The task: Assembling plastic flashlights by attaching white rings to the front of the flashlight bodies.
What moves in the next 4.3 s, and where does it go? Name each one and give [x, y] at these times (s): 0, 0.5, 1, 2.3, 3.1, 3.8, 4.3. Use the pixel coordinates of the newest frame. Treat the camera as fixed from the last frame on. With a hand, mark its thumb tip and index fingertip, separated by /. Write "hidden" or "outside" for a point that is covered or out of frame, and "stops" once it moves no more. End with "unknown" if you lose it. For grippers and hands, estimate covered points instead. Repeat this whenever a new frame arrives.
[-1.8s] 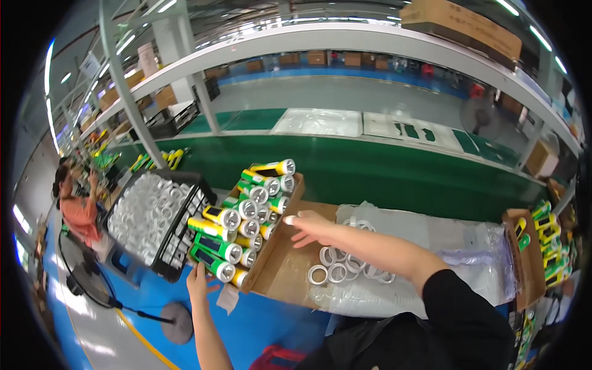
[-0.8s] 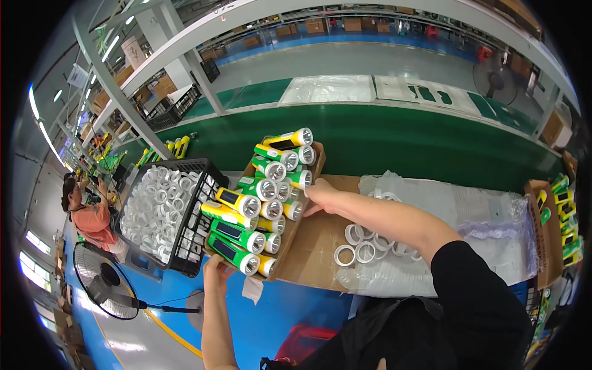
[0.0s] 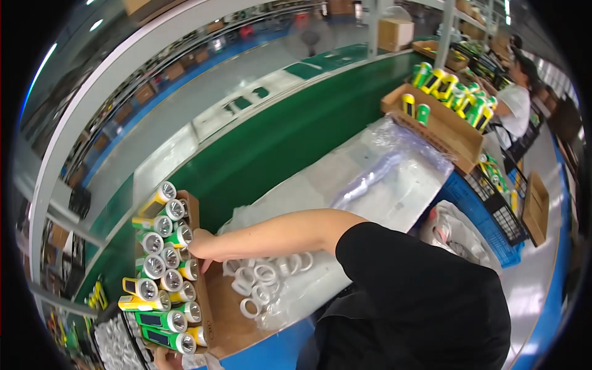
cardboard tray full of flashlights: [169, 273] [234, 157] [327, 95] [370, 81] [371, 80] [374, 77] [388, 70]
yellow flashlight with white ring: [139, 288] [139, 288] [139, 288] [139, 288] [364, 61] [396, 61] [396, 61]
left hand: [163, 346]/[159, 336] [181, 231]/[180, 232] [279, 120]/[279, 120] [335, 87]/[337, 88] [341, 85]/[343, 89] [355, 93]/[353, 93] [375, 81]/[371, 82]
right hand: [187, 244]/[186, 246] [270, 142]/[264, 144] [357, 95]/[353, 99] [379, 71]/[380, 59] [375, 67]/[372, 58] [403, 85]/[403, 75] [452, 134]/[451, 120]

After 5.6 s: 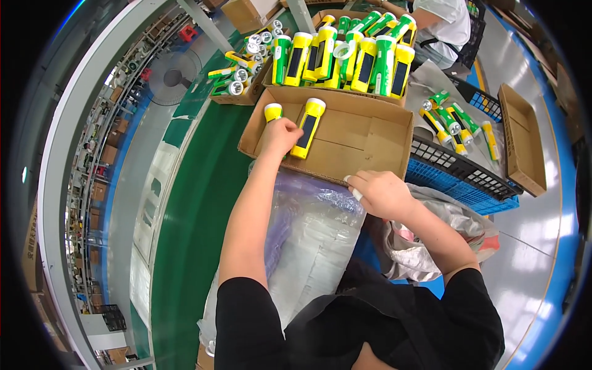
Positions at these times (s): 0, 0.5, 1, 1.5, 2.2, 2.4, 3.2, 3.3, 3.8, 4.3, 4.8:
green and yellow flashlight with white ring: [308, 128] [308, 118] [319, 150] stops
shallow cardboard box: [328, 137] [328, 135] [317, 142] [308, 155] stops
left hand: [301, 135]/[293, 128] [310, 138]/[296, 120] [264, 208]/[254, 196] [308, 208]/[290, 196] [304, 234]/[279, 209] [296, 246]/[267, 223] [268, 304]/[239, 291] [264, 310]/[241, 297] [224, 352]/[204, 350] outside outside
right hand: [356, 192]/[352, 182] [358, 189]/[355, 180] [353, 179]/[346, 168] [317, 213]/[306, 196] [306, 217]/[292, 202] [289, 230]/[280, 212] [270, 284]/[251, 273] [271, 286]/[250, 276] [263, 285]/[241, 277] [215, 332]/[196, 331] outside

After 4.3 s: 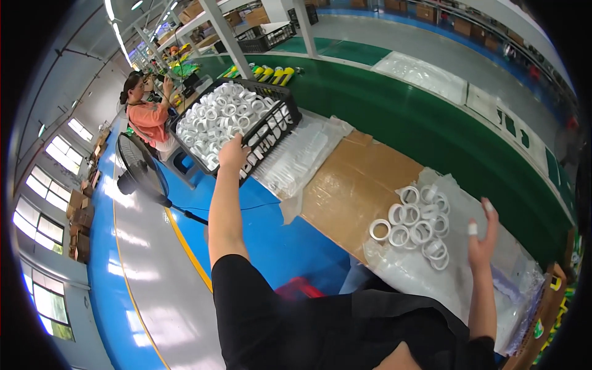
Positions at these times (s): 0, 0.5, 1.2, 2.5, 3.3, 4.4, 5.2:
black crate of white rings: [233, 125] [247, 131] [245, 134] [255, 141] stops
handful of white rings: hidden hidden hidden [252, 137] [255, 116] [402, 172] [402, 186]
left hand: [250, 148]/[241, 141] [263, 143]/[246, 137] [206, 168]/[203, 161] [246, 158]/[236, 128] [252, 136]/[250, 118] [401, 184]/[403, 156] [385, 207]/[395, 179]
right hand: [475, 220]/[485, 200] [341, 122]/[356, 120] [318, 130]/[315, 128] [271, 148]/[258, 122] [260, 130]/[254, 119] [404, 187]/[410, 157] [406, 175]/[404, 160]

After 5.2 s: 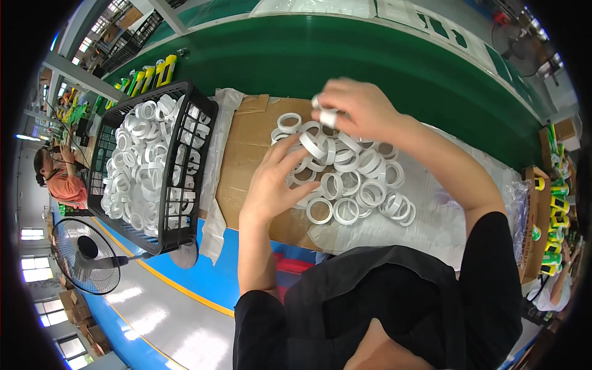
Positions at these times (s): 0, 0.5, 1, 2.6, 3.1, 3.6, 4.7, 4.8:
yellow flashlight body: [168, 70] [168, 70] [168, 70] [168, 70] [168, 70] [181, 73] [497, 225] [494, 247]
yellow flashlight body: [158, 74] [158, 74] [158, 74] [158, 74] [164, 73] [169, 73] [453, 127] [462, 135]
left hand: [314, 184]/[312, 147] [323, 173]/[309, 147] [255, 189]/[249, 177] [315, 256]/[315, 250] [163, 62]/[161, 65] [187, 83]/[170, 90] [444, 159]/[439, 151] [448, 159]/[447, 151]
right hand: [326, 132]/[317, 113] [308, 112]/[299, 104] [351, 109]/[343, 95] [286, 130]/[276, 126] [292, 108]/[287, 101] [368, 111]/[361, 101] [512, 216]/[501, 197] [511, 236]/[499, 217]

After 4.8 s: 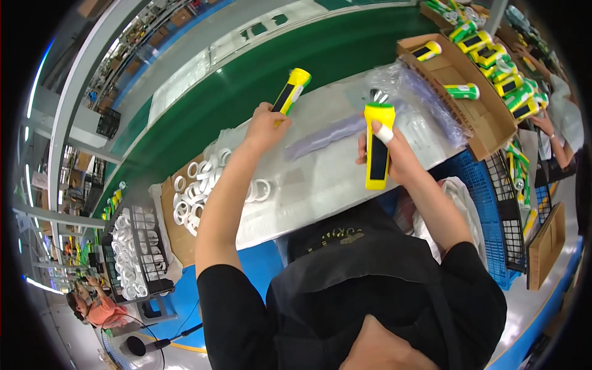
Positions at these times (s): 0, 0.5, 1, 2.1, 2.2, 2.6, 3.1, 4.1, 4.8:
yellow flashlight body: [377, 146] [372, 193] [313, 225] [323, 170] [318, 170] [299, 183] [279, 166] [278, 165] [288, 167]
yellow flashlight body: [290, 93] [316, 99] stops
clear plastic lens: hidden hidden hidden [278, 143] [297, 157] [286, 157] [273, 157] [263, 156] [282, 143]
white plastic ring: hidden hidden [179, 182] [179, 182] [179, 182] [179, 182] [183, 180] [258, 156] [276, 144]
left hand: [288, 122]/[285, 117] [376, 147]/[386, 145] [307, 244]/[312, 191] [290, 155]/[282, 137] [292, 160]/[292, 137] [278, 160]/[286, 144] [189, 177]/[177, 171] [276, 175]/[265, 154] [294, 160]/[281, 144]
right hand: [373, 121]/[362, 118] [362, 202]/[352, 178] [291, 224]/[284, 201] [310, 154]/[303, 145] [303, 157]/[296, 148] [279, 163]/[271, 153] [265, 169]/[265, 148] [276, 164]/[261, 131] [298, 156]/[293, 142]

